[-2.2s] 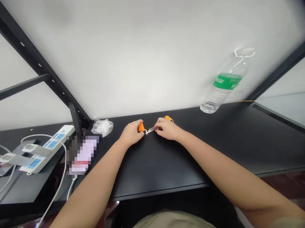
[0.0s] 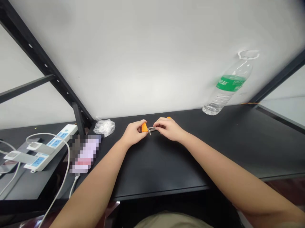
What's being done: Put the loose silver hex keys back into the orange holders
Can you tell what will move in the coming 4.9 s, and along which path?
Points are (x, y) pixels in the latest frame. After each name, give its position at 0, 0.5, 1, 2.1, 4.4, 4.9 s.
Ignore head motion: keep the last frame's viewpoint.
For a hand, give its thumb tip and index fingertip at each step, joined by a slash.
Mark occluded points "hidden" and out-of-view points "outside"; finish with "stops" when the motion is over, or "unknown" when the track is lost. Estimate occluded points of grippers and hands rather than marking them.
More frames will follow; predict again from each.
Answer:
right hand: (158, 128)/(155, 129) (156, 132)/(151, 134) (159, 130)/(157, 131) (160, 126)/(157, 128) unknown

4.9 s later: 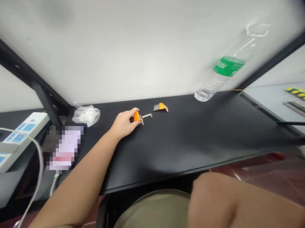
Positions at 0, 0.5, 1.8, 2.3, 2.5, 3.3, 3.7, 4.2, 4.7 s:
left hand: (141, 122)/(140, 112) (137, 120)/(138, 110) (138, 122)/(140, 112) (140, 123)/(143, 114) (141, 124)/(144, 117) (141, 123)/(142, 113) (137, 119)/(137, 108) (138, 121)/(140, 111) (141, 122)/(143, 112)

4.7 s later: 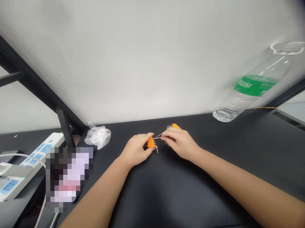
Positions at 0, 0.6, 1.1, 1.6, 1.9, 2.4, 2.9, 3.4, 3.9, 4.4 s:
small silver hex key: hidden hidden hidden hidden hidden (166, 146) (159, 136) (159, 136) (160, 136) (159, 140)
left hand: (154, 148)/(155, 135) (155, 150)/(157, 137) (156, 151)/(157, 146) (157, 153)/(160, 147) (158, 152)/(160, 139) (156, 150)/(158, 141) (156, 150)/(157, 137) (157, 151)/(157, 138) (157, 151)/(157, 139) (157, 152)/(159, 140)
right hand: (165, 138)/(163, 141) (164, 141)/(159, 144) (161, 142)/(158, 144) (158, 143)/(157, 145) (164, 140)/(161, 143) (171, 146)/(172, 148) (163, 136)/(161, 134) (165, 135)/(163, 134) (166, 135)/(164, 135) (163, 140)/(160, 141)

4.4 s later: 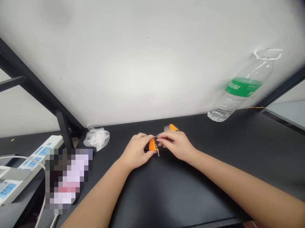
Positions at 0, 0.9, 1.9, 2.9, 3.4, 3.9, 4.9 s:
left hand: (155, 151)/(156, 140) (154, 148)/(155, 139) (154, 150)/(153, 139) (157, 157)/(157, 143) (156, 152)/(157, 137) (152, 148)/(155, 135) (154, 152)/(159, 141)
right hand: (160, 140)/(158, 141) (163, 140)/(162, 142) (162, 140)/(161, 142) (162, 146)/(157, 148) (160, 139)/(154, 139) (161, 137)/(157, 138) (161, 145)/(162, 146)

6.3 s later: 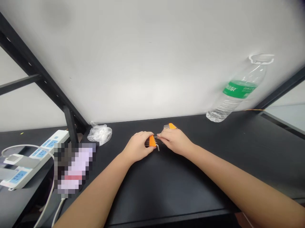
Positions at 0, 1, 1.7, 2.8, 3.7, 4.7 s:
orange hex key holder: (152, 141) (155, 141) (151, 139) (154, 142) (140, 131) (139, 129)
orange hex key holder: (172, 126) (172, 126) (172, 126) (172, 126) (163, 129) (155, 141)
bunch of silver hex keys: (167, 127) (167, 127) (167, 127) (167, 127) (158, 131) (152, 143)
left hand: (154, 147)/(155, 138) (155, 146)/(160, 131) (153, 144)/(155, 133) (155, 148)/(159, 138) (142, 134)/(142, 125) (158, 147)/(157, 131)
right hand: (161, 138)/(159, 140) (158, 135)/(157, 139) (167, 146)/(167, 147) (163, 138)/(156, 139) (167, 133)/(161, 128) (160, 142)/(155, 138)

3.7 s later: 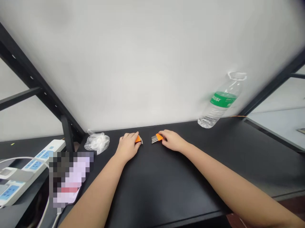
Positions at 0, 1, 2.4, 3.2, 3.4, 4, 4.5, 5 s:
orange hex key holder: (160, 137) (153, 149) (150, 151) (158, 150) (159, 151) (157, 149) (154, 150) (150, 155)
bunch of silver hex keys: (155, 139) (150, 151) (155, 151) (163, 150) (164, 152) (161, 148) (158, 147) (159, 148)
left hand: (140, 142)/(140, 133) (155, 154)/(155, 139) (151, 155)/(153, 145) (158, 156)/(159, 144) (159, 157)/(161, 144) (157, 154)/(155, 143) (157, 155)/(155, 144) (153, 158)/(147, 158)
right hand: (164, 140)/(158, 136) (157, 149)/(152, 145) (157, 145)/(151, 145) (160, 140)/(159, 146) (160, 140)/(158, 146) (159, 137)/(155, 145) (156, 136)/(157, 148) (157, 137)/(164, 146)

